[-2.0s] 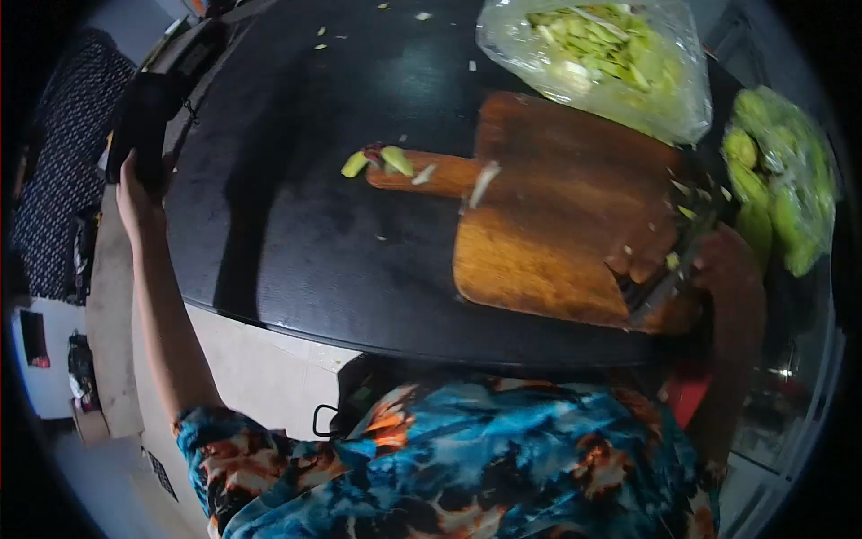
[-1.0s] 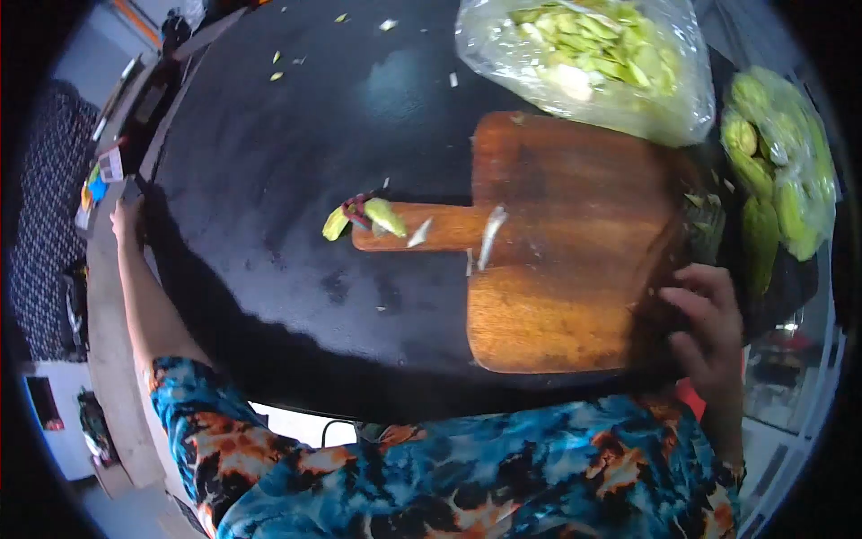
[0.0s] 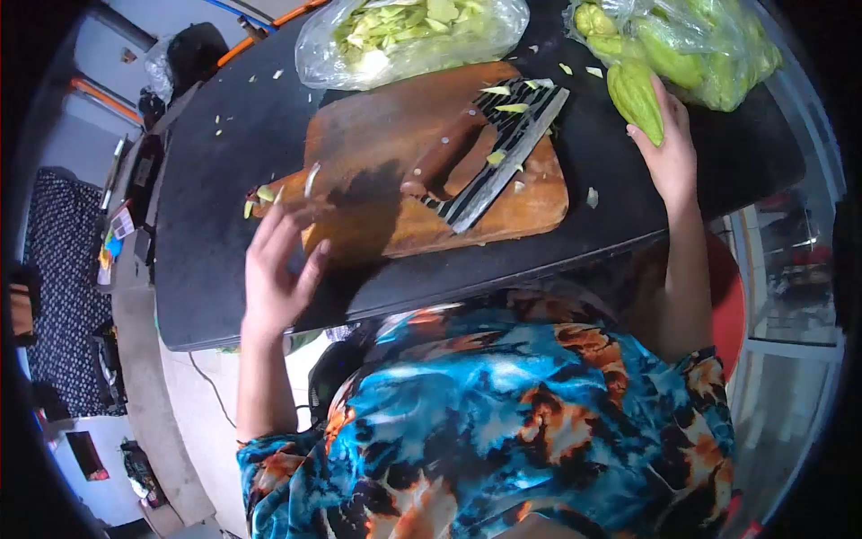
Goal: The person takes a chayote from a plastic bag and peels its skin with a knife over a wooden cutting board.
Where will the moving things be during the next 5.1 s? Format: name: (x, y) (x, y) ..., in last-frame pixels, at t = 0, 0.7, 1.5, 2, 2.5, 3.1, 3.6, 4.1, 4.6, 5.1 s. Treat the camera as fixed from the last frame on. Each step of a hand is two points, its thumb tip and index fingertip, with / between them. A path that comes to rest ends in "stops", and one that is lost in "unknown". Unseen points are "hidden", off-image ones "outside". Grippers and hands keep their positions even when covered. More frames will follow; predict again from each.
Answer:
green chayote: (636, 98) (633, 97) (630, 104) (632, 106) (633, 111) (633, 113) (630, 106) (635, 100) (360, 183) (340, 165)
striped cleaver knife with wooden handle: (490, 148) (490, 148) (490, 148) (490, 148) (490, 148) (490, 148) (490, 148) (490, 148) (490, 148) (515, 117)
left hand: (321, 244)/(321, 217) (325, 407)/(309, 365) (338, 394)/(316, 372) (345, 393)/(323, 351) (334, 421)/(320, 374) (329, 428)/(318, 370) (341, 396)/(308, 342) (340, 386)/(325, 332) (329, 188)/(355, 128) (352, 201)/(298, 139)
right hand: (635, 125)/(653, 77) (650, 120)/(666, 89) (641, 124)/(661, 92) (644, 124)/(662, 93) (642, 130)/(664, 99) (642, 131)/(663, 100) (630, 133)/(659, 92) (635, 128)/(660, 84) (422, 185)/(337, 163) (410, 182)/(443, 138)

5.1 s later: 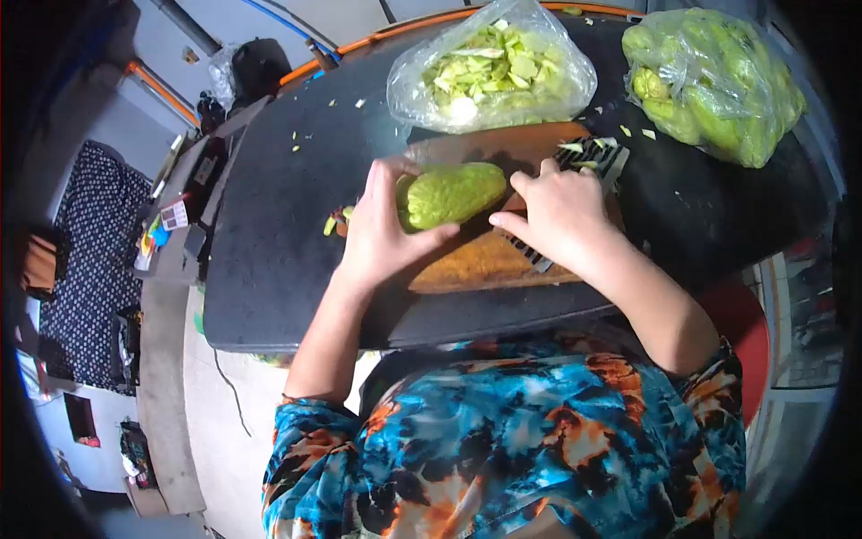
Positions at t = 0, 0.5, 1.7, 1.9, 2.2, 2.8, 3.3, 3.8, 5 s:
green chayote: (451, 195) (479, 211) (463, 130) (451, 166) (456, 158) (477, 166) (452, 169) (457, 121) (439, 121)
striped cleaver knife with wooden handle: (583, 172) (564, 169) (472, 182) (542, 79) (542, 86) (586, 102) (521, 148) (495, 181) (486, 158)
left hand: (451, 228)/(414, 168) (454, 258)/(452, 183) (485, 219)/(447, 141) (472, 213)/(430, 143) (470, 202)/(431, 132) (475, 189)/(444, 120) (399, 123)/(457, 115) (437, 145)/(464, 142) (392, 123)/(452, 118)
right hand: (499, 218)/(526, 185) (608, 227)/(612, 200) (502, 231)/(536, 201) (568, 105)/(588, 112) (587, 135)/(600, 138) (625, 161)/(631, 167) (545, 207)/(561, 184) (510, 238)/(547, 209) (504, 205)/(541, 182)

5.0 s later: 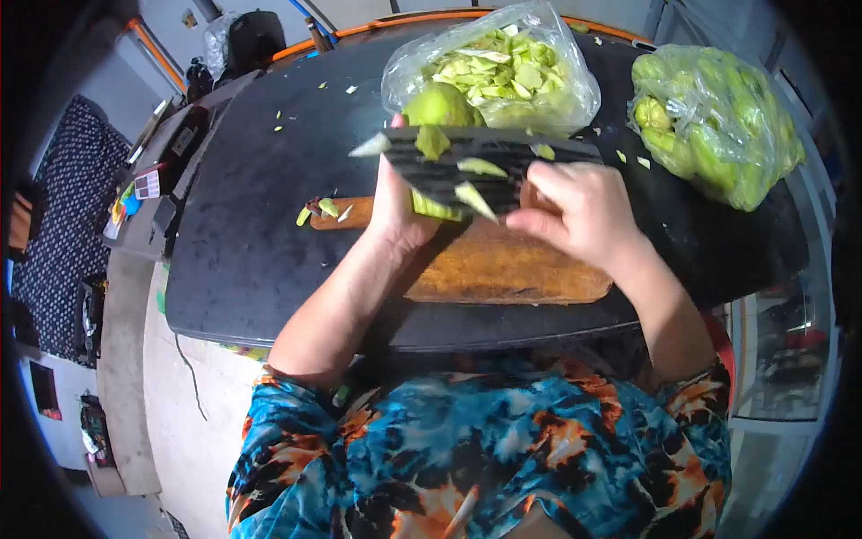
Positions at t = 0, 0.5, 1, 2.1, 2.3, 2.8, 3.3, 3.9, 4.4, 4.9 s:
green chayote: (439, 121) (433, 148) (440, 123) (442, 157) (432, 145) (453, 112) (452, 146) (435, 146) (427, 141) (436, 128)
striped cleaver knife with wooden handle: (482, 167) (508, 109) (464, 186) (550, 89) (497, 116) (488, 165) (534, 99) (471, 141) (475, 124) (515, 96)
left hand: (389, 117)/(452, 120) (383, 127)/(436, 117) (380, 120)/(446, 117) (382, 126)/(458, 122) (372, 121)/(446, 114) (444, 152)/(459, 137) (416, 140)/(471, 139) (398, 122)/(446, 126) (394, 119)/(439, 118) (392, 115)/(438, 116)
right hand: (501, 222)/(541, 203) (538, 159)/(558, 160) (489, 243)/(531, 214) (572, 128)/(584, 136) (531, 168)/(551, 169) (516, 232)/(556, 213) (561, 142)/(581, 152) (492, 184)/(526, 166) (500, 173)/(529, 161) (544, 138)/(559, 143)

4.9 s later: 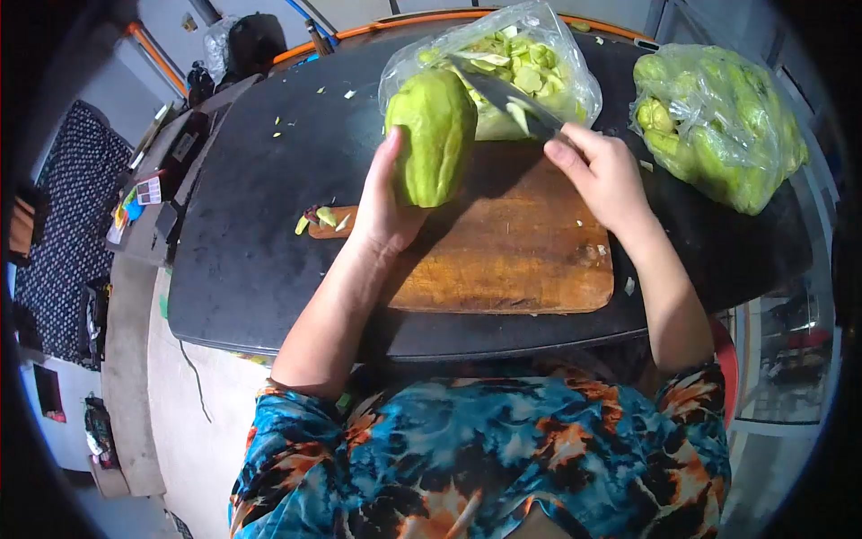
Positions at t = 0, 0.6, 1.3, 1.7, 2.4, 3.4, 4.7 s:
green chayote: (431, 137) (447, 144) (436, 143) (419, 147) (413, 148) (452, 158) (421, 129)
striped cleaver knife with wooden handle: (512, 102) (566, 78) (471, 158) (488, 136) (433, 128) (469, 101) (528, 72)
left hand: (385, 125)/(434, 124) (395, 140)/(448, 133) (398, 136)/(441, 137) (372, 123)/(432, 118) (369, 125)/(420, 126) (436, 149)/(462, 128) (449, 188)/(384, 105)
right hand: (542, 147)/(558, 150) (579, 106)/(590, 121) (496, 216)/(536, 193) (523, 187)/(549, 175) (469, 162)/(499, 151) (494, 180)/(511, 160) (563, 105)/(583, 130)

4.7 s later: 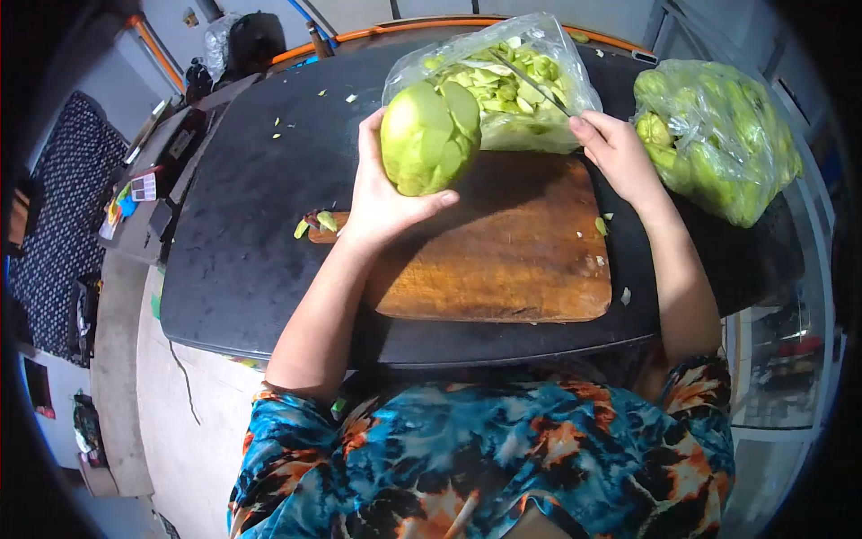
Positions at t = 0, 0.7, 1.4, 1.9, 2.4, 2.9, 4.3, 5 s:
green chayote: (431, 137) (463, 143) (497, 125) (452, 139) (432, 160) (428, 148) (473, 185) (440, 177)
striped cleaver knife with wooden handle: (536, 85) (474, 222) (530, 58) (488, 115) (464, 231) (468, 202) (530, 121) (507, 160)
left hand: (458, 197)/(394, 112) (480, 210)/(429, 122) (496, 190)/(458, 82) (383, 115)/(461, 105) (380, 136)/(442, 131) (385, 138)/(444, 136) (413, 155)/(475, 151) (384, 150)/(440, 142)
right hand: (569, 119)/(586, 144) (534, 296)/(573, 251) (557, 92)/(533, 106) (498, 175)/(521, 144) (501, 289)/(531, 250) (497, 252)/(531, 222) (550, 167)/(570, 162) (524, 201)/(560, 191)

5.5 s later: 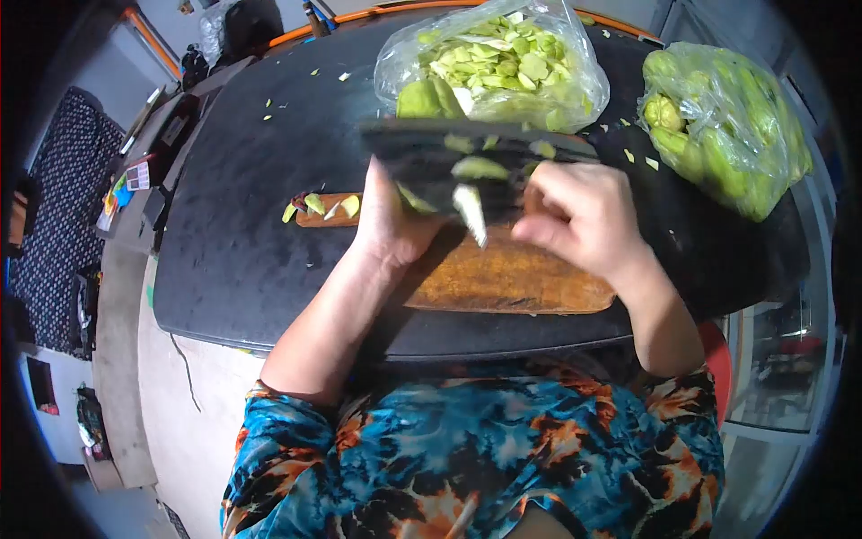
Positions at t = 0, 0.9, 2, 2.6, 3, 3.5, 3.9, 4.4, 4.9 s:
green chayote: (428, 115) (428, 144) (445, 144) (448, 107) (444, 123) (437, 141) (430, 135) (427, 141) (440, 145)
striped cleaver knife with wooden handle: (471, 164) (504, 111) (566, 67) (475, 175) (460, 209) (533, 86) (448, 227) (505, 64) outside
left hand: (374, 123)/(444, 121) (373, 129)/(439, 119) (373, 128)/(463, 120) (398, 139)/(457, 139) (378, 124)/(460, 118) (378, 129)/(443, 124) (372, 123)/(447, 117) (374, 124)/(440, 130) (386, 127)/(456, 134)
right hand: (506, 234)/(543, 205) (537, 170)/(562, 167) (583, 110)/(601, 125) (500, 245)/(547, 217) (496, 265)/(547, 231) (561, 130)/(579, 142) (488, 289)/(535, 253) (529, 141)/(565, 133) (456, 11)/(448, 3)

